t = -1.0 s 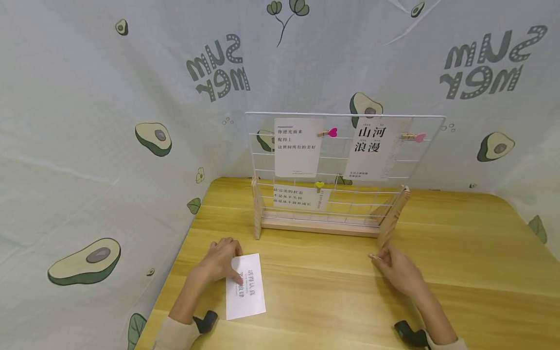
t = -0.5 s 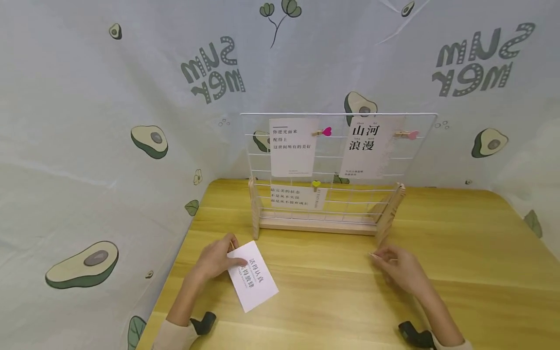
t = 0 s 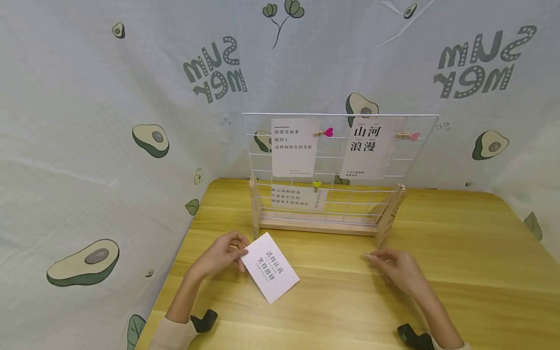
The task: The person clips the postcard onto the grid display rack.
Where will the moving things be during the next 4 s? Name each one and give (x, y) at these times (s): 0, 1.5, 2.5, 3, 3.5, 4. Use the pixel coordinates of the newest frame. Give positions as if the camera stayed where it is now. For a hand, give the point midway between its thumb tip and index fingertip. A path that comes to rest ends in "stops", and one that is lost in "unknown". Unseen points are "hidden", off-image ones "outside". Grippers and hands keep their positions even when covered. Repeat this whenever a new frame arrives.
white postcard with two lines of Chinese text: (270, 266) (349, 221) (364, 207) stops
small wooden clip: (368, 257) (366, 254) (364, 254) (388, 216) (386, 192) (384, 190)
left hand: (257, 252) (330, 228) (345, 215) stops
right hand: (383, 260) (380, 254) (378, 256) (405, 222) (402, 197) (398, 194)

